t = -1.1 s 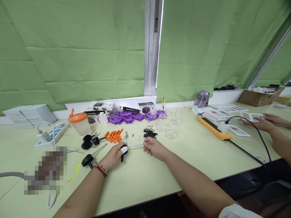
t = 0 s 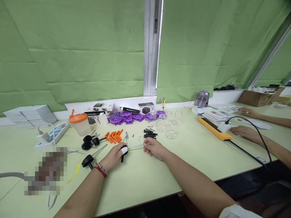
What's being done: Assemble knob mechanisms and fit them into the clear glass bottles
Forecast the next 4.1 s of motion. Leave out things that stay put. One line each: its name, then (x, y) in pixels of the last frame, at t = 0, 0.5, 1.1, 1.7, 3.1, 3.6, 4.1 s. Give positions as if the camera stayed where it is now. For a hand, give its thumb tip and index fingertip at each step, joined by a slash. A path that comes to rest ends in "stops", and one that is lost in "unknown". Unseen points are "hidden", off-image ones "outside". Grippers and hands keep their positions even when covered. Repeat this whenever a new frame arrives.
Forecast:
black knob with metal shaft: (127, 151) (127, 151) (127, 151) (107, 147) hidden (77, 160) (77, 160)
left hand: (126, 149)/(128, 150) (126, 149)/(128, 150) (126, 150)/(129, 149) (110, 147)/(110, 146) (98, 149)/(96, 147) (99, 144)/(99, 138) (100, 143)/(99, 137)

